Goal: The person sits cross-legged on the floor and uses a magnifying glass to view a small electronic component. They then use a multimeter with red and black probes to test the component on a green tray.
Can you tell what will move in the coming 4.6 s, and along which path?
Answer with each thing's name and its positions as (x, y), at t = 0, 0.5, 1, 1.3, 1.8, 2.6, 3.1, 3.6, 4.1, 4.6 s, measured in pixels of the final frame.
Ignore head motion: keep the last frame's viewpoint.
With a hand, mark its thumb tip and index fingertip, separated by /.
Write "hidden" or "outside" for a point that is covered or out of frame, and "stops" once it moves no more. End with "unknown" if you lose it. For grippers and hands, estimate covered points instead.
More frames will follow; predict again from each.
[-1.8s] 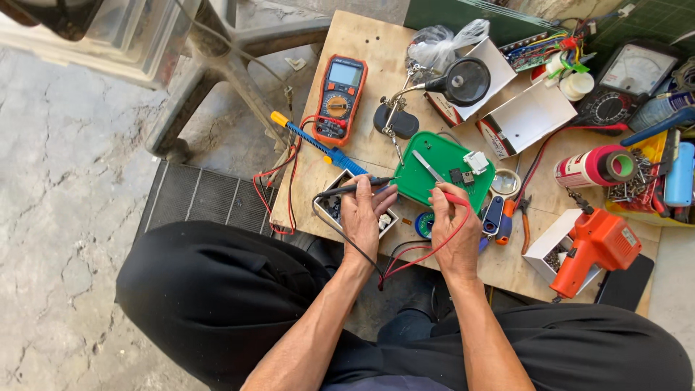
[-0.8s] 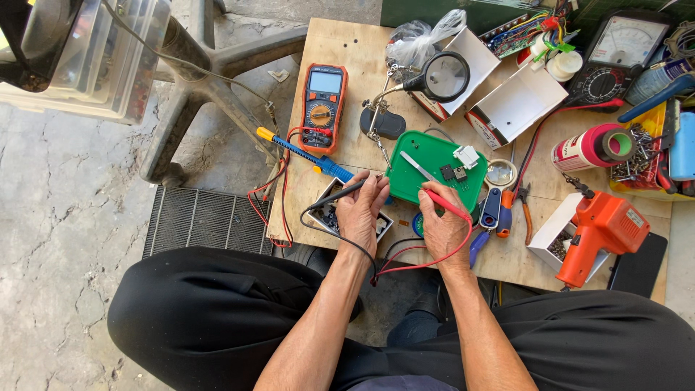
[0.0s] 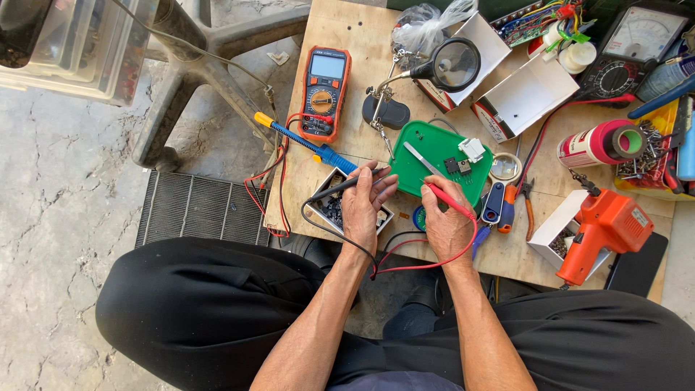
red multimeter probe: (445, 198) (444, 197) (444, 197) (444, 197) (445, 198) (445, 198) (445, 198) (444, 198) (445, 197) (452, 185)
right hand: (424, 187)/(426, 178) (424, 186)/(426, 178) (425, 186)/(426, 178) (424, 186)/(426, 179) (425, 187)/(426, 180) (425, 186)/(426, 179) (424, 186)/(426, 179) (424, 186)/(426, 179) (425, 186)/(426, 179) (423, 168)/(425, 159)

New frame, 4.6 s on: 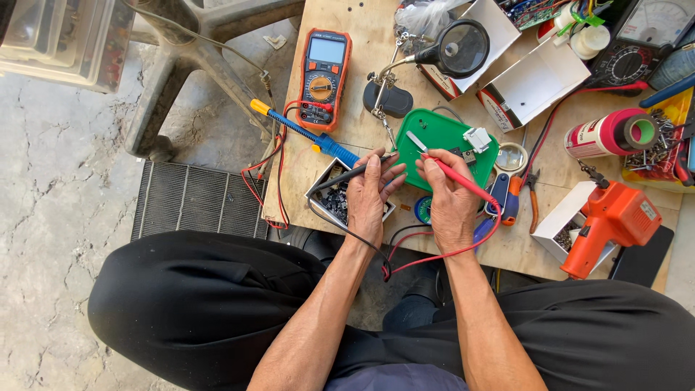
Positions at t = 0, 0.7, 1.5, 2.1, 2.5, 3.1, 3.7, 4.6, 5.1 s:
red multimeter probe: (457, 177) (433, 176) (433, 177) (432, 177) (431, 178) (428, 177) (437, 176) stops
right hand: (427, 159)/(429, 149) (411, 162)/(415, 155) (410, 162)/(414, 154) (408, 163)/(412, 154) (407, 162)/(412, 154) (405, 161)/(410, 151) (415, 161)/(416, 151) (408, 162)/(411, 153) (408, 162)/(410, 155)

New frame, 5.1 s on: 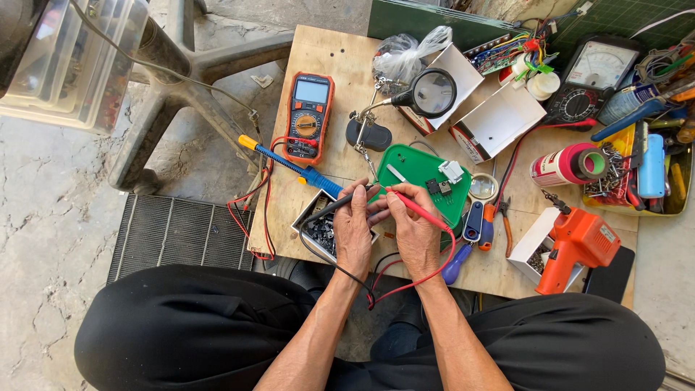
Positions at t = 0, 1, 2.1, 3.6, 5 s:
black multimeter probe: (338, 203) (341, 199) (348, 195) (353, 191) (355, 191)
left hand: (359, 188)/(367, 179) (365, 184)/(371, 178) (374, 183)/(377, 180) (380, 182)/(383, 179) (384, 184)/(387, 180)

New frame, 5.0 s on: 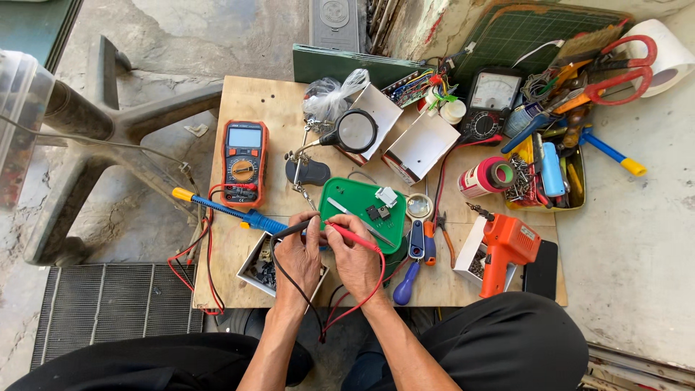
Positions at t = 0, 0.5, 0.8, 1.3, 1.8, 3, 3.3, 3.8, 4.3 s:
black multimeter probe: (292, 229) (293, 229) (292, 229) (293, 229) (288, 229) (278, 238) stops
left hand: (319, 218)/(322, 214) (318, 219)/(322, 216) (318, 220)/(322, 217) (317, 219)/(321, 216) (314, 217)/(318, 212) (301, 221)/(308, 214) stops

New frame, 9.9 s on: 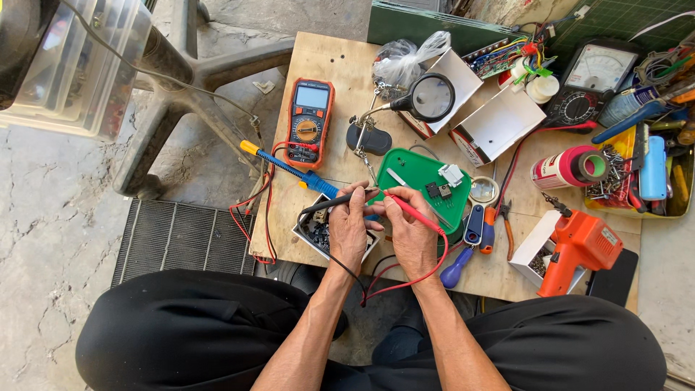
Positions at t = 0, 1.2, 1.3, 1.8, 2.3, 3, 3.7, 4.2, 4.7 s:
red multimeter probe: (414, 213) (413, 210) (418, 210) (414, 212) (413, 211) (413, 212) (413, 212) (412, 211) (416, 236)
left hand: (358, 189)/(367, 184) (359, 189)/(367, 183) (363, 187)/(370, 181) (359, 189)/(365, 184) (360, 190)/(367, 184) (358, 189)/(366, 184) (360, 188)/(367, 183) (360, 189)/(367, 183) (390, 235)/(389, 229)
right hand: (389, 198)/(389, 190) (398, 197)/(397, 189) (398, 196)/(397, 186) (394, 199)/(393, 191) (393, 197)/(393, 191) (391, 198)/(391, 192) (390, 198)/(391, 191) (395, 198)/(396, 190) (390, 218)/(387, 203)

